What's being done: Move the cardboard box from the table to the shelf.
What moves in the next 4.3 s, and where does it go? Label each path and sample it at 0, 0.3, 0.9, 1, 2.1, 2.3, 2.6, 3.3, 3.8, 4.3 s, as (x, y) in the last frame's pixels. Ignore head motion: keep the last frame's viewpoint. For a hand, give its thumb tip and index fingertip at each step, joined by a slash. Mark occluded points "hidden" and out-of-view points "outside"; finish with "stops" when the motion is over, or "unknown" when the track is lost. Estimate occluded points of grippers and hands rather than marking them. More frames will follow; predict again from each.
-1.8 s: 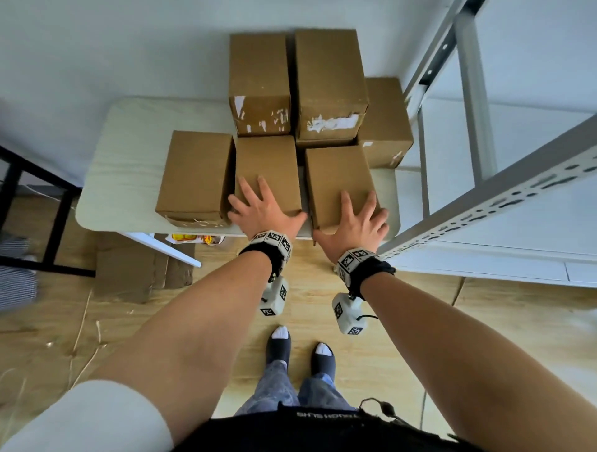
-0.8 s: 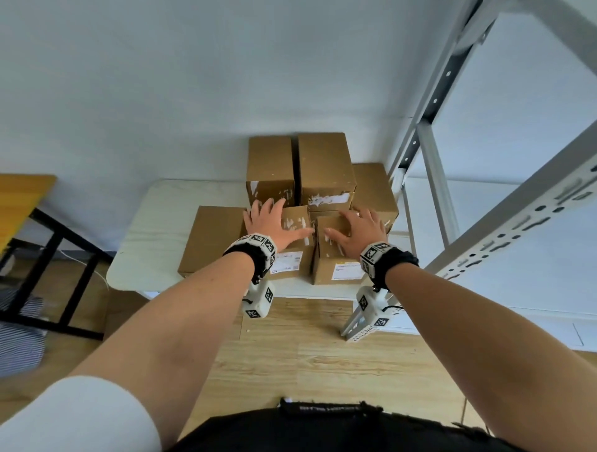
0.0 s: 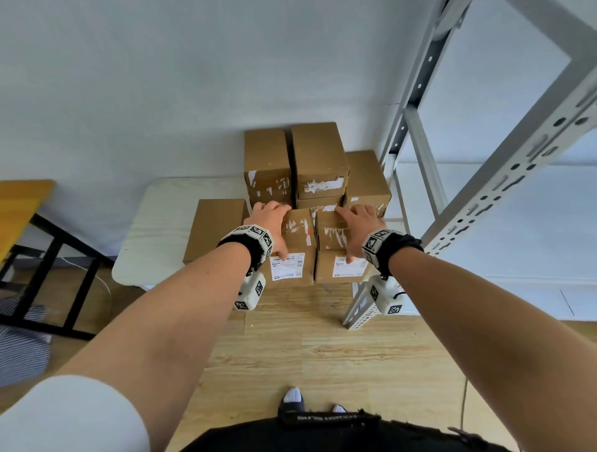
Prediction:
cardboard box with white label: (290, 247) (293, 273) (508, 409) (561, 418) outside outside outside outside outside outside
cardboard box with white label: (341, 247) (347, 275) outside outside outside outside outside outside outside outside
left hand: (285, 260)/(287, 208) (287, 281)/(292, 226) (465, 393)/(467, 314) (512, 400)/(516, 321) outside outside outside outside outside outside
right hand: (347, 262)/(340, 208) (352, 286)/(346, 229) (566, 412)/(554, 328) outside outside outside outside outside outside outside

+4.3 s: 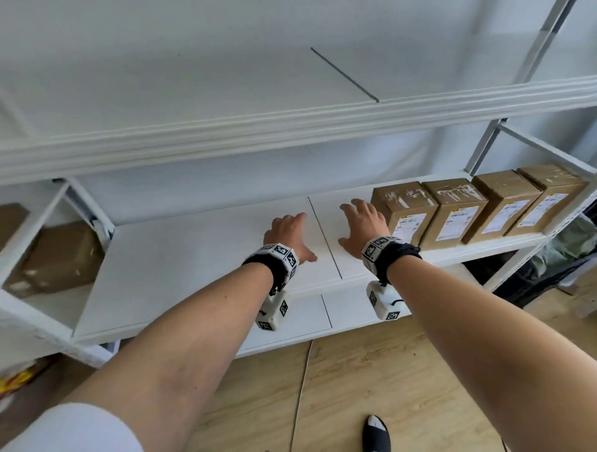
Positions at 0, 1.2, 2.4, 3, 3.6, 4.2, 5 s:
left hand: (317, 257)/(303, 216) (77, 333)/(44, 304) outside outside outside outside outside
right hand: (342, 237)/(344, 205) (104, 309)/(90, 295) outside outside outside outside outside

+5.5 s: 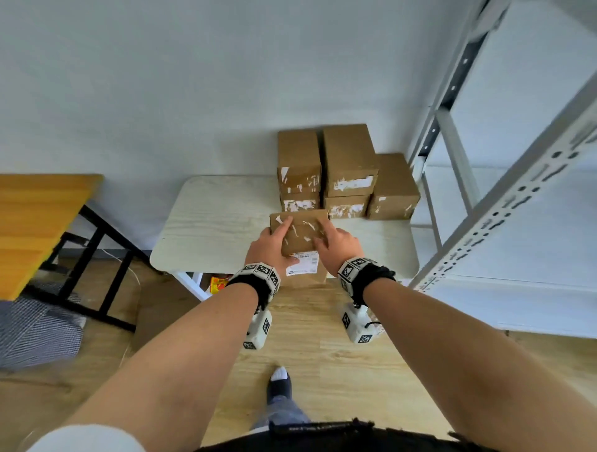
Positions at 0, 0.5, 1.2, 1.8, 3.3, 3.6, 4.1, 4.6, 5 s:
cardboard box with white label: (300, 246) (424, 322) outside outside outside outside outside hidden hidden
left hand: (297, 260)/(288, 216) (444, 356)/(434, 295) outside outside outside outside (547, 317)/(516, 281) (419, 292)/(388, 264) (359, 232)/(329, 208)
right hand: (314, 237)/(317, 219) (472, 330)/(471, 310) outside outside outside outside (579, 306)/(565, 281) (435, 282)/(424, 263) (374, 218)/(371, 195)

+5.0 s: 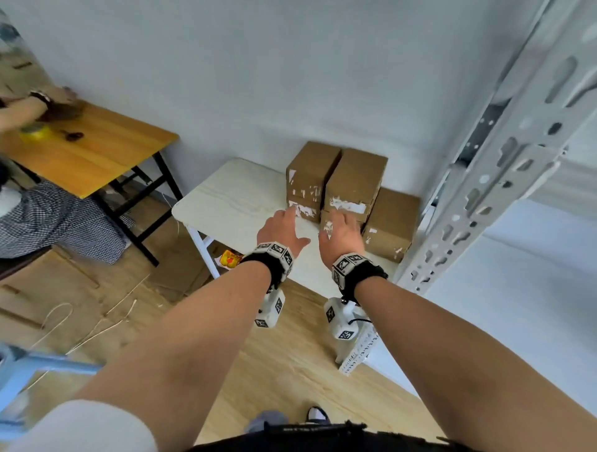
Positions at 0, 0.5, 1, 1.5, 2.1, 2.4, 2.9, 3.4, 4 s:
small cardboard box: (312, 172) (312, 172) (312, 172) (315, 164) (312, 153) (309, 164) (303, 166) (303, 171) (288, 208)
cardboard box with torn white strip: (355, 184) (355, 184) (355, 184) (359, 180) (361, 164) (354, 179) (353, 183) (345, 191) (337, 228)
left hand: (308, 238)/(293, 209) (305, 186)/(288, 158) (324, 182)/(301, 153) (327, 187)/(306, 158) (330, 144)/(307, 139) (320, 147)/(306, 139) (323, 153)/(316, 135) (320, 157)/(307, 145) (306, 195)/(292, 176)
right hand: (324, 231)/(334, 211) (319, 195)/(343, 178) (326, 195)/(364, 183) (321, 190)/(363, 183) (332, 145)/(367, 137) (336, 140)/(370, 145) (331, 142)/(364, 149) (322, 148)/(355, 157) (310, 186)/(350, 185)

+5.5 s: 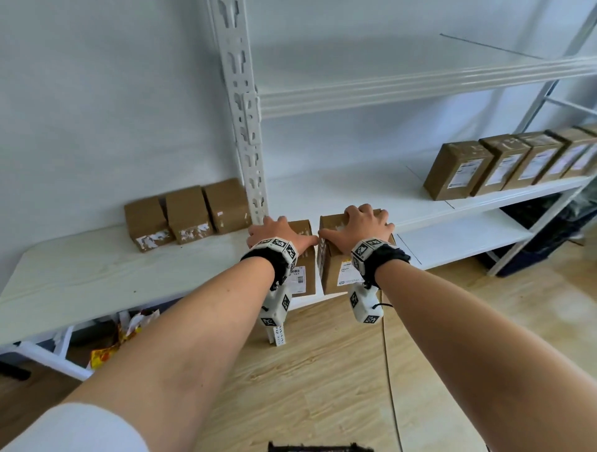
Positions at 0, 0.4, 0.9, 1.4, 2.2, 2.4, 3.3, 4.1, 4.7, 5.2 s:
small cardboard box: (295, 259) (355, 240) (393, 195) (385, 183) (389, 189) stops
cardboard box with torn white strip: (347, 253) (404, 238) (434, 206) (418, 189) (418, 188) (419, 189) (433, 175) stops
left hand: (320, 239)/(284, 224) (392, 221)/(353, 208) (429, 172)/(393, 164) (417, 157)/(384, 154) (421, 163)/(389, 163) (419, 160)/(389, 162) (405, 166)/(380, 167) (343, 206)/(312, 206) (274, 263)/(243, 266) (199, 246)/(169, 247)
right hand: (322, 231)/(347, 220) (393, 212)/(413, 204) (427, 170)/(448, 166) (415, 155)/(433, 146) (418, 158)/(429, 150) (419, 157)/(429, 151) (411, 155)/(414, 149) (347, 197)/(350, 187) (279, 258)/(280, 242) (209, 238)/(208, 221)

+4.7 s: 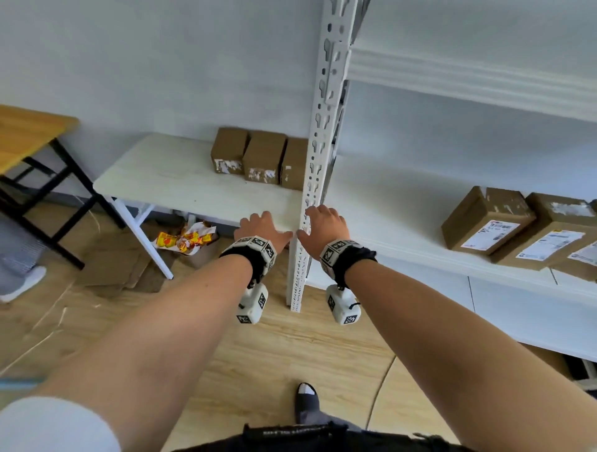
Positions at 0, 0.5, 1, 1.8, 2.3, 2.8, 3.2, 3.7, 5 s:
small scuffed cardboard box: (229, 150) (229, 150) (229, 150) (231, 144) (231, 145) (226, 147) (198, 153) (165, 180) (362, 220)
scuffed cardboard box: (264, 157) (264, 157) (264, 157) (265, 148) (266, 151) (264, 148) (235, 159) (218, 202) (405, 248)
left hand: (293, 230)/(267, 219) (243, 184)/(221, 174) (223, 156)/(211, 149) (243, 151)/(227, 137) (244, 154)/(227, 133) (234, 148)/(221, 135) (207, 130)/(195, 141) (174, 164)/(161, 162) (399, 209)/(377, 200)
right hand: (299, 228)/(309, 214) (254, 181)/(262, 166) (235, 161)/(249, 154) (239, 159)/(263, 149) (238, 162)/(262, 145) (239, 151)/(261, 140) (213, 134)/(236, 147) (196, 170)/(223, 182) (393, 214)/(418, 240)

